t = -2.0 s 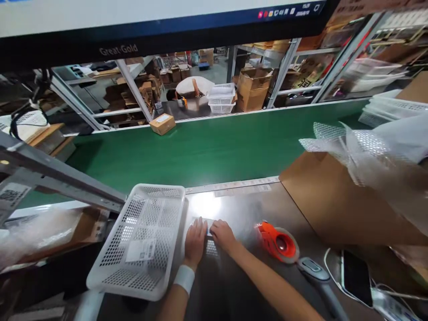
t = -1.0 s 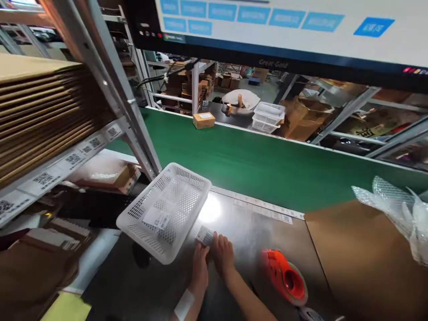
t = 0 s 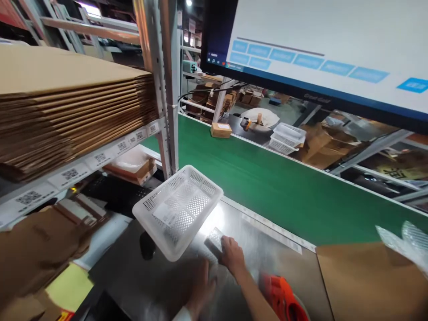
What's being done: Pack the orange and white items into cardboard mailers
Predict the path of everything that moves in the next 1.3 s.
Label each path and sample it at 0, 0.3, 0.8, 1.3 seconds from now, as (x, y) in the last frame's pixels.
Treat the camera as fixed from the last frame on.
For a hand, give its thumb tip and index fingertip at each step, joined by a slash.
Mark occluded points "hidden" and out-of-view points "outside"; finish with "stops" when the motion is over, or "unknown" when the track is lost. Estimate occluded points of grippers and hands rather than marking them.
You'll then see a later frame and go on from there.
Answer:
left hand: (206, 277)/(206, 262) (194, 311)/(205, 285) (198, 305)/(208, 288) unknown
right hand: (227, 252)/(221, 241) (233, 248)/(226, 237) (237, 256)/(228, 242) (235, 247)/(230, 240)

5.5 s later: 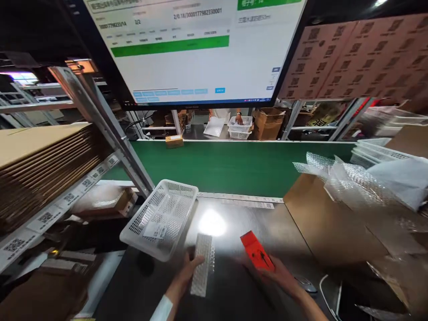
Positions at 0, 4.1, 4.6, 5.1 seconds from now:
small white box in bubble wrap: (202, 259) hidden (212, 237) (212, 237)
orange tape dispenser: (257, 252) hidden (263, 239) (263, 239)
small brown cardboard mailer box: hidden hidden (220, 279) (217, 299)

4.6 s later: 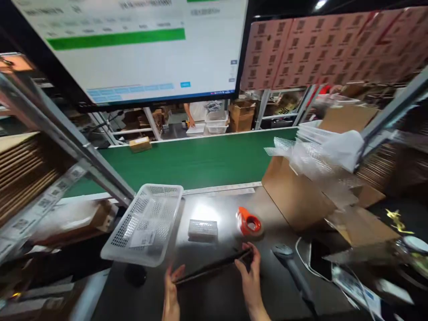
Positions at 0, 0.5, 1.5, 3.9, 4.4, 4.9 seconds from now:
orange tape dispenser: (249, 222) (249, 222) (249, 222) hidden (210, 274) (227, 275)
small brown cardboard mailer box: (213, 267) (212, 287) (210, 283) (204, 276) (203, 283) (206, 281)
left hand: (167, 285)/(179, 258) (188, 294)/(191, 280) (191, 282)/(191, 290) (186, 267)/(192, 274) (183, 295)/(191, 289) (196, 291)/(196, 266)
right hand: (238, 257)/(247, 245) (230, 271)/(222, 248) (228, 279)/(222, 279) unknown

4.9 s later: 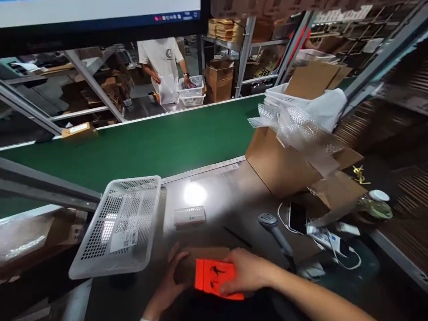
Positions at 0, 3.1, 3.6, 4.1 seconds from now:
small white box in bubble wrap: (190, 217) (192, 274) (197, 269) (201, 266)
orange tape dispenser: (218, 278) (234, 217) stops
small brown cardboard mailer box: (199, 266) (193, 275) (197, 275) (204, 270)
left hand: (190, 279)/(187, 255) (184, 293)/(177, 257) (185, 306)/(178, 261) (186, 271)/(178, 251)
right hand: (223, 296)/(229, 284) (207, 292)/(189, 258) (211, 281)/(204, 245) (213, 264)/(211, 232)

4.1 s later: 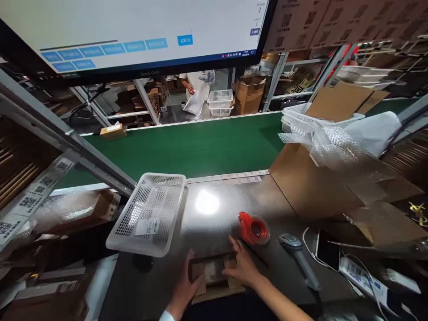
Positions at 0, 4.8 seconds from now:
orange tape dispenser: (253, 228) (267, 280)
small brown cardboard mailer box: (215, 276) (220, 269)
left hand: (198, 272)/(193, 251) (202, 280)/(208, 248)
right hand: (225, 272)/(226, 240) (276, 297)/(281, 294)

